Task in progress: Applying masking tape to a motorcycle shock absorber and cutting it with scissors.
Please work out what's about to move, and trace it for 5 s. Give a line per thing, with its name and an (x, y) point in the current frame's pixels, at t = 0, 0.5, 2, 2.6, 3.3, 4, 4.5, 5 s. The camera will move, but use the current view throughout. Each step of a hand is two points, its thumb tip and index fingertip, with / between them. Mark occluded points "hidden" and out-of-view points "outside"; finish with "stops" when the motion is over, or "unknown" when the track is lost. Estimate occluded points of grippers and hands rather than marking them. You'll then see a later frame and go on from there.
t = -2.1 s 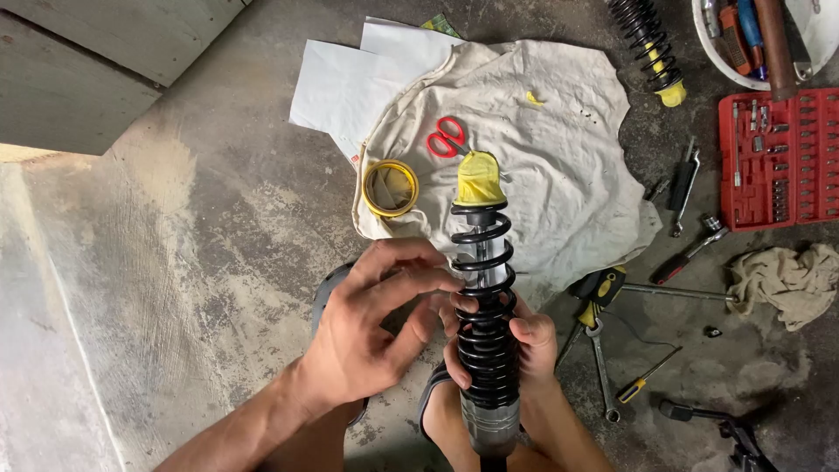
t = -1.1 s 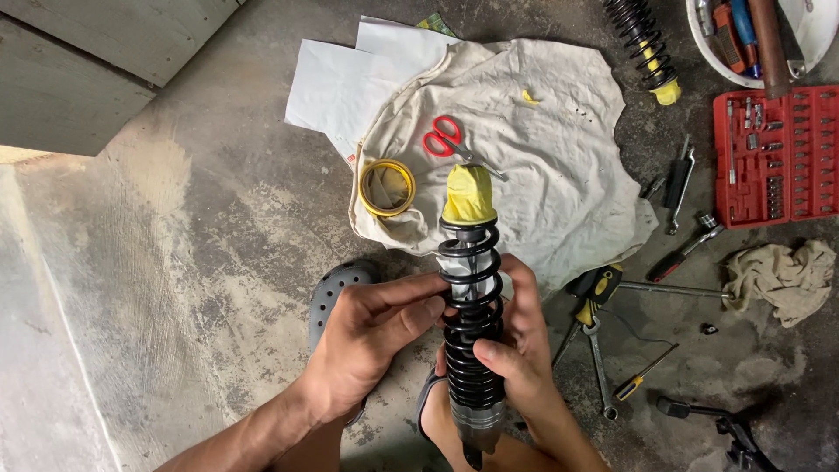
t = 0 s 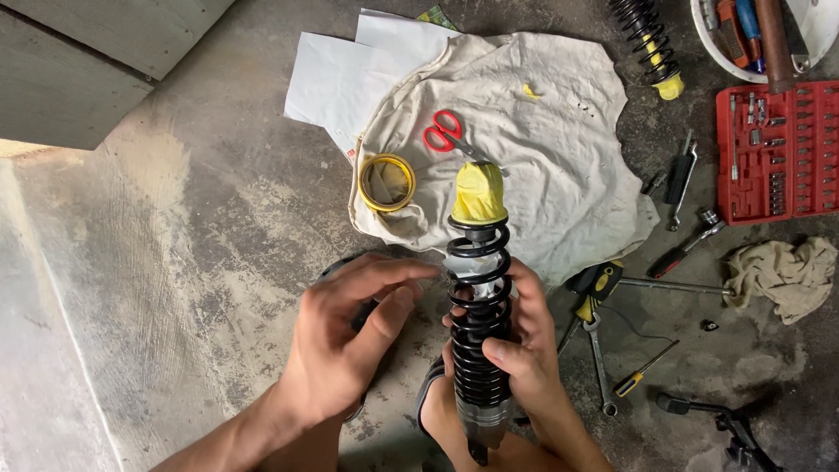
black coil shock absorber with yellow taped end: (481, 312) (463, 315) (468, 307) (470, 305) (470, 296) (473, 289) (473, 279) (470, 280)
left hand: (403, 300)/(425, 271) (418, 293)/(433, 272) (404, 297)/(430, 278) (430, 317)/(460, 281) (419, 282)/(445, 274) (454, 297)/(450, 286) (451, 289)/(457, 279) (433, 309)/(461, 257)
right hand: (490, 342)/(494, 263) (460, 349)/(472, 280) (464, 325)/(475, 263) (463, 323)/(483, 261) (456, 319)/(481, 264) (446, 314)/(486, 256) (453, 304)/(486, 252) (447, 308)/(485, 245)

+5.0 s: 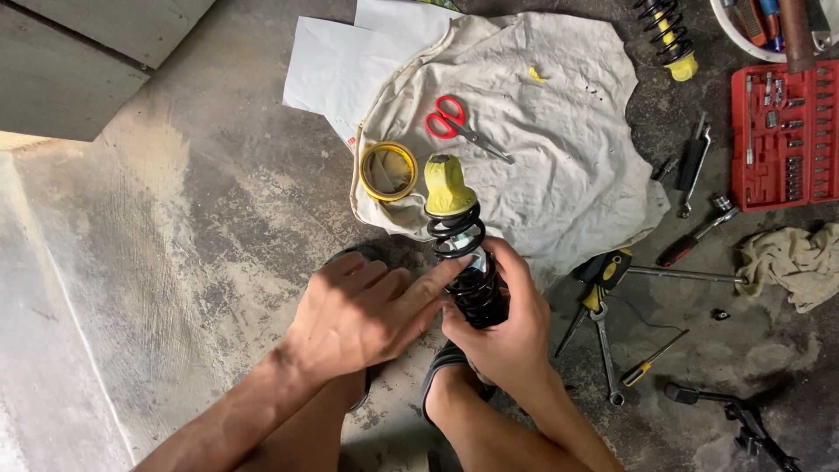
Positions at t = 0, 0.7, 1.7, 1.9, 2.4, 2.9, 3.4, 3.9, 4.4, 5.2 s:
black coil shock absorber with yellow taped end: (472, 275) (450, 289) (436, 267) (424, 265) (416, 318) (402, 334) (409, 317) (401, 321) (402, 321) (433, 289)
left hand: (432, 306)/(460, 253) (384, 280)/(427, 249) (423, 234)/(436, 222) (416, 248)/(401, 204) (400, 254)/(435, 257) (396, 260)/(428, 280) (398, 274)/(420, 223) (370, 283)/(412, 257) (379, 288)/(401, 214) (418, 294)/(396, 204)
right hand: (448, 304)/(487, 239) (434, 314)/(476, 243) (418, 287)/(457, 239) (432, 303)/(466, 251) (463, 329)/(446, 259) (446, 321)/(448, 268) (437, 267)/(417, 247) (462, 321)/(455, 289) (414, 372)/(415, 286) (413, 328)/(428, 253)

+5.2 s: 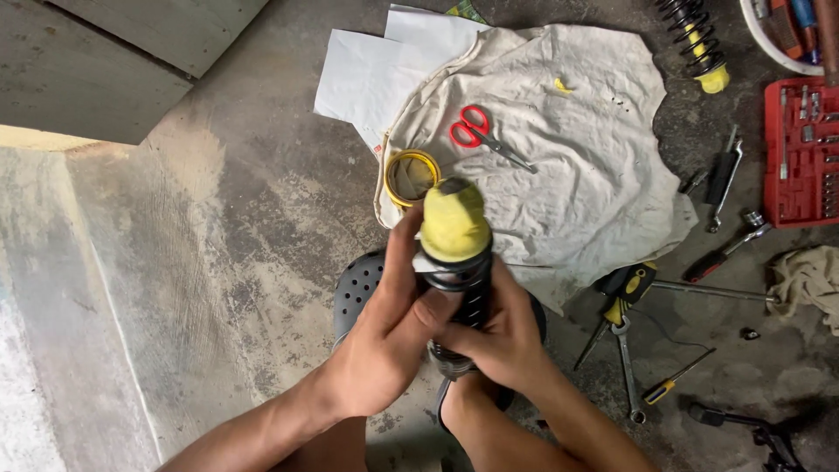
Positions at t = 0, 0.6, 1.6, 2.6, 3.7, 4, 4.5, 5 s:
black coil shock absorber with yellow taped end: (456, 291) (527, 308) (515, 301) (521, 277) (497, 283) (487, 297) (480, 297) (460, 290)
left hand: (443, 293)/(423, 208) (494, 287)/(502, 266) (468, 318)/(501, 276) (496, 313)/(527, 273) (439, 277)/(442, 250) (465, 286)/(472, 245) (440, 271)/(462, 239) (438, 270)/(452, 258)
right hand: (434, 330)/(451, 258) (569, 304)/(508, 300) (534, 296)/(511, 260) (548, 273)/(522, 241) (526, 290)/(506, 238) (499, 300)/(488, 261) (493, 291)/(476, 277) (469, 287)/(465, 280)

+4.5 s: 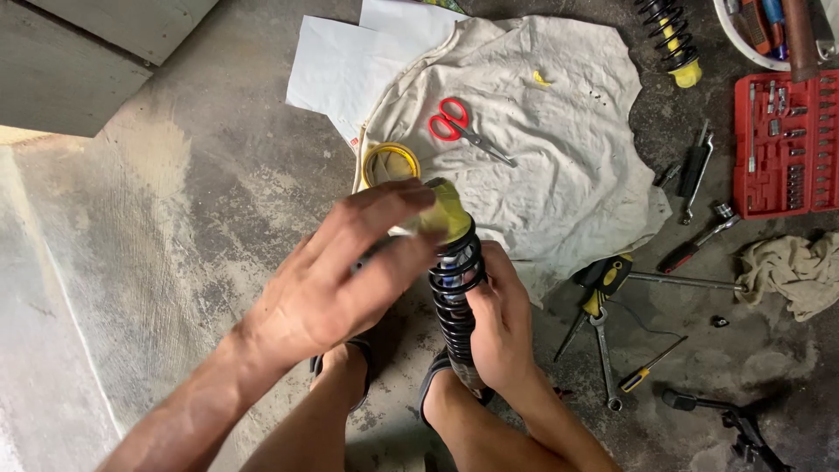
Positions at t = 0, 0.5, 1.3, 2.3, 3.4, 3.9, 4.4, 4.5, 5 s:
black coil shock absorber with yellow taped end: (459, 291) (438, 284) (448, 293) (419, 296) (425, 293) (417, 287) (417, 297) (415, 297) (436, 275)
left hand: (415, 267)/(437, 234) (414, 266)/(428, 253) (419, 289)/(399, 207) (400, 250)/(424, 232) (410, 259)/(433, 239) (399, 262)/(421, 238) (405, 264)/(429, 243) (396, 259)/(417, 238) (394, 251)/(402, 215)
right hand: (472, 284)/(454, 270) (447, 281)/(443, 274) (430, 294)/(444, 272) (453, 256)/(450, 253) (450, 256)/(439, 250) (422, 277)/(421, 238) (446, 288)/(452, 236) (430, 316)/(453, 250) (413, 312)/(430, 264)

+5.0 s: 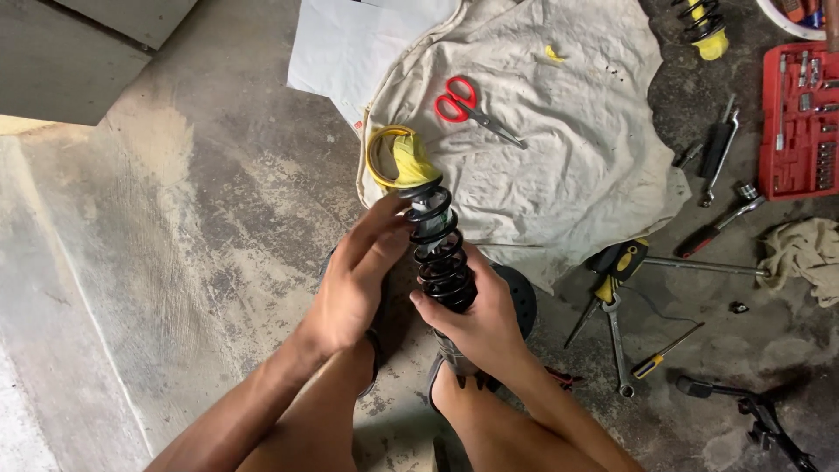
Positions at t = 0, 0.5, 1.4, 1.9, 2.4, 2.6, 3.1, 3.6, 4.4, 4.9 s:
black coil shock absorber with yellow taped end: (442, 260) (460, 250) (464, 244) (460, 242) (463, 240) (471, 240) (513, 212) (540, 192) stops
roll of yellow masking tape: (395, 156) (395, 156) (395, 156) (395, 156) (395, 156) (395, 156) (395, 156) (398, 158) (476, 297) (449, 280)
left hand: (398, 235)/(407, 199) (422, 258)/(434, 221) (434, 275)/(456, 217) (425, 252)/(459, 207) (417, 174)/(418, 103) (345, 168)/(345, 133) (336, 200)/(346, 189) (396, 195)/(393, 181) (437, 353)/(452, 314) (442, 335)/(437, 303)
right hand: (418, 297)/(436, 248) (424, 277)/(463, 223) (432, 277)/(468, 228) (442, 270)/(471, 224) (436, 270)/(472, 223) (444, 270)/(479, 229) (500, 235)/(524, 192) (531, 207)/(539, 170) (486, 269)/(481, 243) (485, 314)/(500, 259)

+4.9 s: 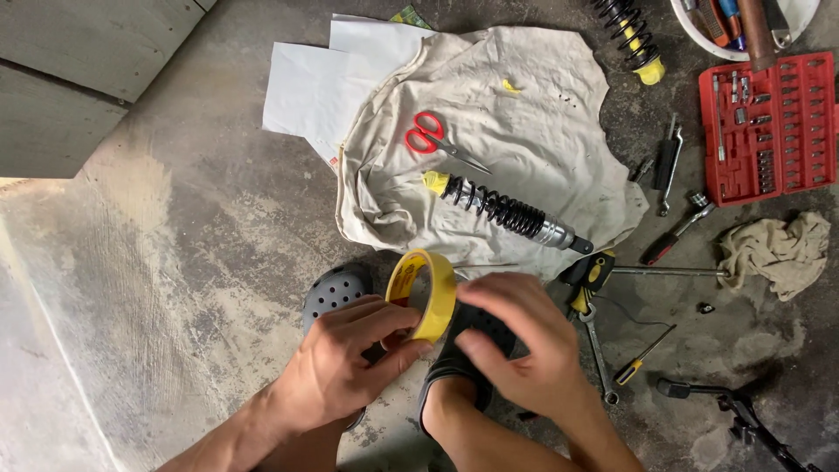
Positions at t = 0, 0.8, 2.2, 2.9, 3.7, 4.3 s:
roll of yellow masking tape: (421, 296) (429, 326) (449, 251) (460, 256) (451, 272) (456, 269)
left hand: (423, 351)/(417, 321) (384, 342)/(404, 329) (411, 221)/(431, 213) (492, 277)/(509, 219) (489, 283)/(455, 265) (478, 279)/(460, 258)
right hand: (462, 328)/(471, 275) (544, 297)/(534, 278) (462, 262)/(461, 241) (521, 231)/(519, 209) (531, 238)/(533, 228) (516, 234)/(534, 205)

